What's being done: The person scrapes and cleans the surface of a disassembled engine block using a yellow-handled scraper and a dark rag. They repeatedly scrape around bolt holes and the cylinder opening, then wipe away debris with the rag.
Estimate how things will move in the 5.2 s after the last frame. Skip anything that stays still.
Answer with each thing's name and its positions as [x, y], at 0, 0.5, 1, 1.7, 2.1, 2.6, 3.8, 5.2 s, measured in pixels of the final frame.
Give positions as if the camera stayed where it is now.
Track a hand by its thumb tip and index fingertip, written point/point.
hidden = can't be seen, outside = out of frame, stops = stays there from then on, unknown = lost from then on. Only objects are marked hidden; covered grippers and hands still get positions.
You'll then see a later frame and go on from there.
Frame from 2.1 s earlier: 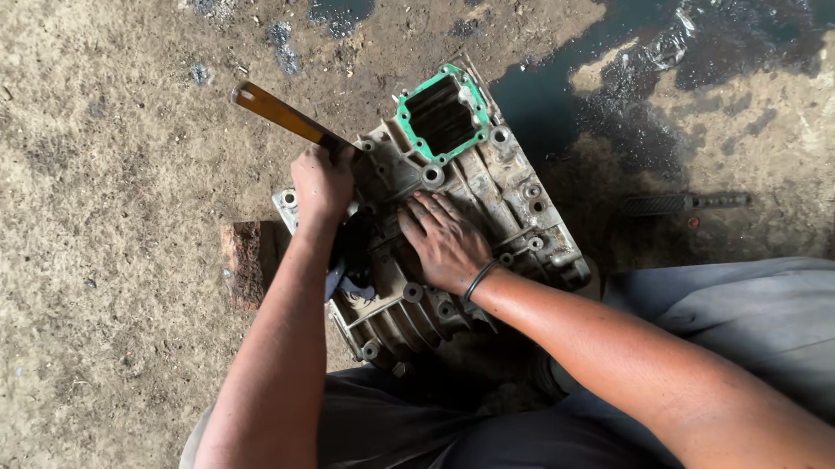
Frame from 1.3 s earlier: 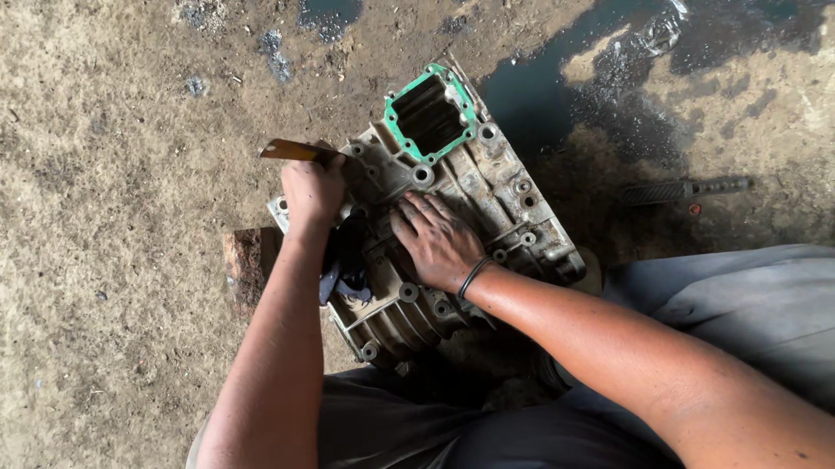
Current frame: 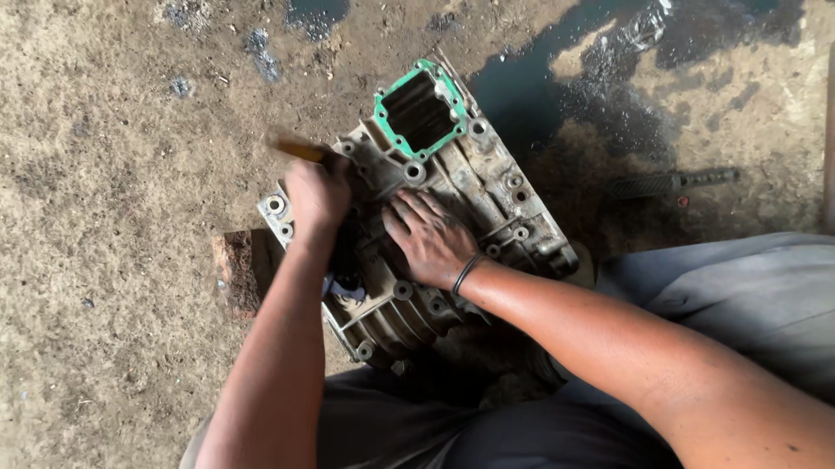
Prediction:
yellow metal scraper blade: [307, 151] [266, 138] [291, 158] [256, 139] [282, 147] [302, 149] [329, 140] [323, 122]
left hand: [342, 161]/[334, 159] [322, 155]/[321, 176] [329, 153]/[331, 172] [327, 147]/[328, 165] [334, 154]/[330, 170] [342, 158]/[333, 158] [355, 165]/[345, 163] [353, 164]/[340, 160]

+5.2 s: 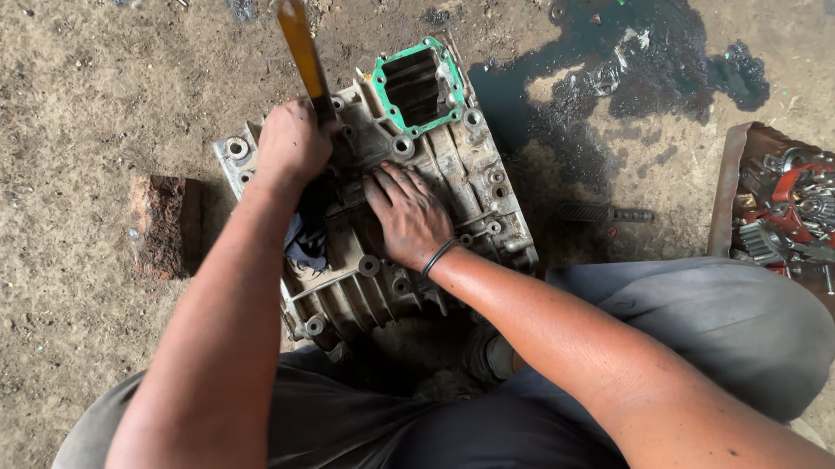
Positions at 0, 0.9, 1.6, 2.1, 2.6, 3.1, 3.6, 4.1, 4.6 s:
yellow metal scraper blade: [308, 65] [295, 70] [321, 91] [361, 75] [376, 67] [370, 64] [350, 103] [306, 84] [313, 99]
left hand: [331, 122]/[317, 114] [333, 123]/[321, 116] [320, 115]/[321, 109] [354, 124]/[354, 104] [360, 126]/[363, 112] [355, 122]/[358, 113] [346, 134]/[347, 121] [324, 127]/[317, 125] [320, 126]/[311, 127]
right hand: [389, 210]/[370, 177] [392, 212]/[372, 176] [389, 215]/[375, 175] [410, 206]/[391, 176] [411, 206]/[398, 173] [416, 205]/[397, 176] [403, 213]/[384, 181] [379, 225]/[363, 187] [383, 226]/[364, 188]

